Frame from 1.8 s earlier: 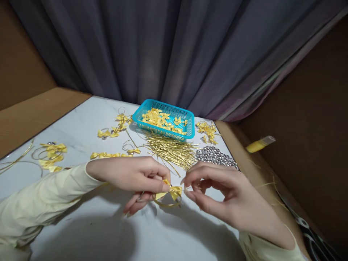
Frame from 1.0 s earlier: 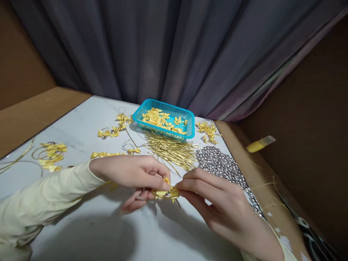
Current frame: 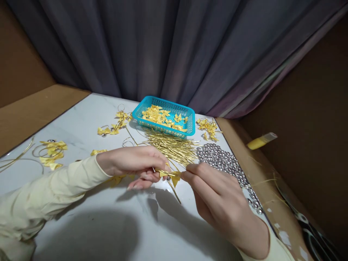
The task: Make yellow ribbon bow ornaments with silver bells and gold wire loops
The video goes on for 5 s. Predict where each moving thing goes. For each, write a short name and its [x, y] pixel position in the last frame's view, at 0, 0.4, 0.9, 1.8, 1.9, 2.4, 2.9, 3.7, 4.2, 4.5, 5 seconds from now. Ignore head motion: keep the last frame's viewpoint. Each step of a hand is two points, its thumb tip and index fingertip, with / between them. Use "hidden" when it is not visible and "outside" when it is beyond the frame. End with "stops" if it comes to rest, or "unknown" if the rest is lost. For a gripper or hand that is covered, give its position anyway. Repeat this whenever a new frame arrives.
yellow ribbon bow with silver bell and gold loop: [169, 175] [169, 174] [169, 173] [170, 174] [169, 174] [172, 171] [179, 167] stops
left hand: [190, 169]/[172, 173] [189, 168]/[172, 170] [187, 168]/[175, 173] [183, 169]/[178, 178] [183, 169]/[179, 178] [190, 165]/[178, 172] [195, 168]/[193, 178] [191, 169]/[197, 172] [190, 170]/[194, 173] [188, 167]/[193, 172] [190, 169]/[194, 174]
right hand: [212, 179]/[202, 188] [215, 178]/[200, 183] [209, 172]/[200, 179] [202, 174]/[197, 176] [200, 175]/[198, 175] [203, 174]/[198, 177] [209, 177]/[202, 181] [213, 173]/[209, 169] [208, 173]/[205, 176] [210, 172]/[207, 174] [207, 170]/[207, 173]

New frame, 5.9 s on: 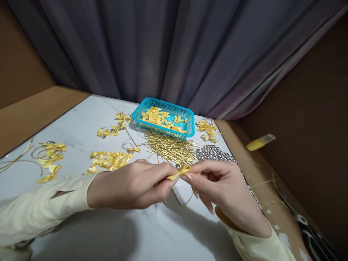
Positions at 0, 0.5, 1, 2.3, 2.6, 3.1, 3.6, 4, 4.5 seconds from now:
yellow ribbon bow with silver bell and gold loop: [179, 172] [179, 172] [178, 171] [178, 172] [178, 173] [177, 168] [174, 158] [175, 156] [176, 154]
left hand: [188, 175]/[190, 181] [186, 175]/[187, 182] [186, 176]/[186, 181] [188, 175]/[184, 188] [189, 178]/[187, 187] [188, 173]/[189, 182] [189, 161]/[188, 169] [190, 156]/[188, 166] [193, 154]/[190, 165]
right hand: [201, 173]/[201, 179] [201, 177]/[199, 180] [207, 179]/[201, 179] [205, 175]/[202, 179] [200, 178]/[201, 186] [193, 181]/[195, 183] [201, 168]/[199, 175] [199, 168]/[198, 174] [207, 161]/[208, 165]

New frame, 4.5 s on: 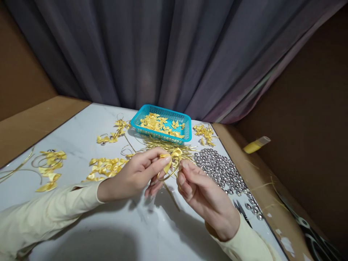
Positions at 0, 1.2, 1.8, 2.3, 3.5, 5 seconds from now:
right hand: [200, 164]/[201, 168] [198, 169]/[197, 171] [199, 169]/[197, 174] [199, 170]/[197, 176] [201, 173]/[202, 179] [200, 172]/[200, 178]

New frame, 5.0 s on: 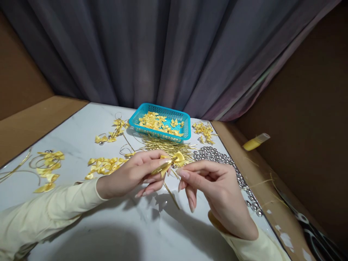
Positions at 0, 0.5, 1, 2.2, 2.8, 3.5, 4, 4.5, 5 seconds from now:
yellow ribbon bow with silver bell and gold loop: [171, 162] [171, 163] [172, 165] [171, 176] [171, 176] [170, 177] [169, 176] stops
left hand: [183, 158]/[182, 172] [184, 158]/[184, 172] [182, 160]/[183, 174] [191, 171]/[182, 182] [189, 173]/[182, 186] [186, 173]/[182, 188] [182, 175]/[181, 189] [182, 174]/[176, 185] [188, 173]/[176, 187]
right hand: [197, 170]/[197, 176] [196, 170]/[196, 178] [196, 172]/[196, 180] [193, 180]/[194, 194] [192, 182]/[192, 190] [194, 178]/[203, 169] [194, 175]/[205, 169] [199, 187]/[206, 199] [195, 174]/[202, 167]

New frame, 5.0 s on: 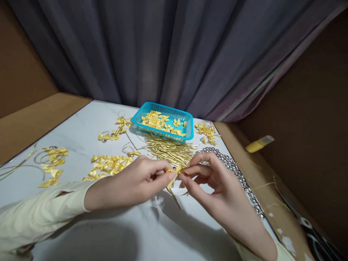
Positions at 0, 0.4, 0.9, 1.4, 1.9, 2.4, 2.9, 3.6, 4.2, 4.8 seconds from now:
yellow ribbon bow with silver bell and gold loop: [175, 173] [173, 169] [172, 172] [172, 173] [170, 175] [173, 176] [173, 174] [173, 175] [172, 179] [172, 181]
left hand: [193, 174]/[180, 187] [194, 162]/[174, 172] [194, 164]/[175, 177] [193, 172]/[173, 179] [188, 171]/[174, 182] [187, 176]/[172, 186] [188, 175]/[181, 189] [187, 177]/[178, 189] [184, 179]/[171, 190] [185, 180]/[173, 191]
right hand: [200, 175]/[207, 168] [203, 176]/[201, 181] [204, 180]/[194, 175] [206, 180]/[196, 181] [205, 178]/[193, 177] [212, 176]/[217, 184] [197, 172]/[205, 190] [195, 177]/[206, 191] [218, 169]/[225, 191] [220, 167]/[212, 171]

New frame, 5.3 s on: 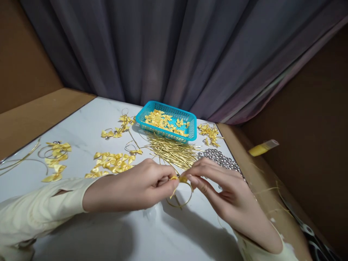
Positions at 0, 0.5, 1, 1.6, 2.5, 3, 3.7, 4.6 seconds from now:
yellow ribbon bow with silver bell and gold loop: [179, 181] [177, 190] [174, 194] [175, 192] [175, 195] [176, 198] [177, 190] [181, 196]
left hand: [191, 180]/[175, 189] [197, 187]/[186, 198] [197, 194]/[180, 197] [195, 183]/[178, 182] [191, 186]/[182, 190] [196, 189]/[176, 187] [197, 189]/[177, 201] [169, 201]/[171, 216]
right hand: [210, 178]/[203, 185] [208, 189]/[199, 189] [205, 197]/[198, 197] [208, 198]/[199, 193] [206, 196]/[196, 196] [205, 199]/[196, 198] [215, 179]/[211, 181] [207, 194]/[207, 200]

